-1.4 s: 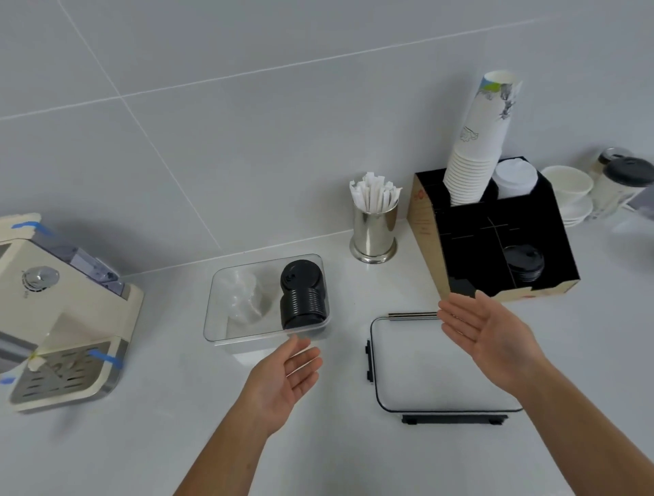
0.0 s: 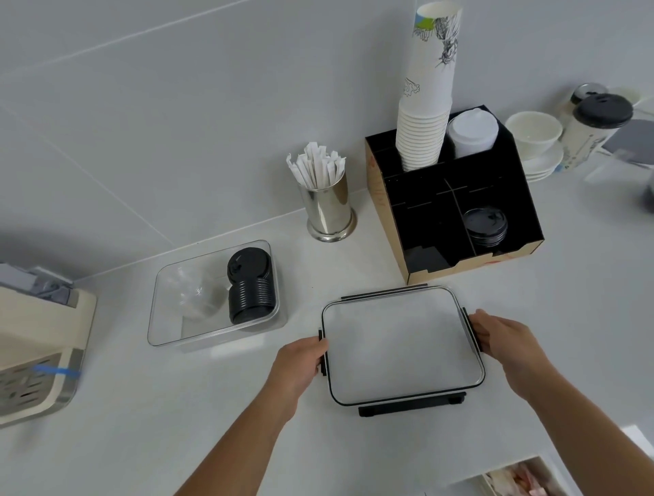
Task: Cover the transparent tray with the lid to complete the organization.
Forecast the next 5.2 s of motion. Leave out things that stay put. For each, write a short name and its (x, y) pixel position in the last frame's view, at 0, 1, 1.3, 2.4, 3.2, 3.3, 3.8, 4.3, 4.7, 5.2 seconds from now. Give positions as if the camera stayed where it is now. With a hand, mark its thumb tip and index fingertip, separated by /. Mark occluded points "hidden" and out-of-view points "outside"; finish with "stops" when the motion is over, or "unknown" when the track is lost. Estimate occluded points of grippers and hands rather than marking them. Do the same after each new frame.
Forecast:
transparent lid with black clips: (402, 346) (266, 317) (198, 299) (184, 288) (212, 291) stops
left hand: (331, 347)/(329, 352) (170, 331)/(181, 325) (87, 315)/(112, 317) (112, 305)/(98, 283) (147, 304)/(138, 289) (147, 304)/(138, 290) (152, 300)/(145, 288) (154, 298)/(140, 290) (153, 301)/(144, 295) (151, 300)/(153, 296)
right hand: (476, 313)/(462, 327) (360, 268)/(337, 273) (327, 243)/(302, 254) (249, 262)/(263, 245) (271, 275)/(275, 258) (271, 276)/(275, 259) (272, 275)/(275, 260) (273, 271)/(279, 255) (271, 272)/(276, 259) (269, 273)/(252, 267)

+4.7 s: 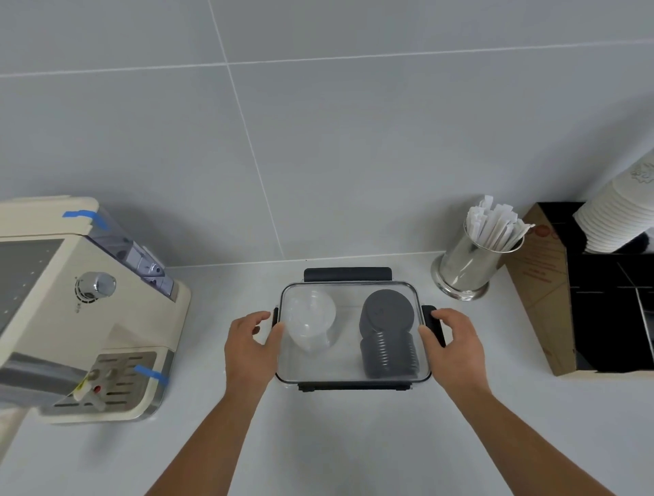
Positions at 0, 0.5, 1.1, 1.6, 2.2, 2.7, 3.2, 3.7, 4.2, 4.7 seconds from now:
transparent lid with black clips: (352, 332) (353, 333) (353, 333) (355, 332) (354, 333) (354, 332) (354, 331) (349, 329) (343, 328) (340, 345)
transparent tray holding cup lids: (352, 336) (352, 336) (352, 336) (352, 336) (352, 336) (352, 336) (352, 336) (349, 334) (343, 332) (339, 351)
left hand: (282, 326)/(271, 315) (281, 325)/(285, 321) (279, 330)/(263, 312) (318, 365)/(321, 343) (323, 398)/(325, 358) (327, 388)/(326, 360) (298, 350)/(294, 326) (279, 331)/(288, 323) (274, 327)/(280, 322) (255, 307)/(250, 292)
right hand: (423, 328)/(430, 314) (422, 330)/(414, 321) (421, 308)/(425, 298) (379, 277)/(370, 269) (373, 282)/(366, 283) (372, 282)/(366, 282) (407, 300)/(412, 278) (414, 326)/(409, 310) (407, 322)/(398, 318) (427, 300)/(421, 289)

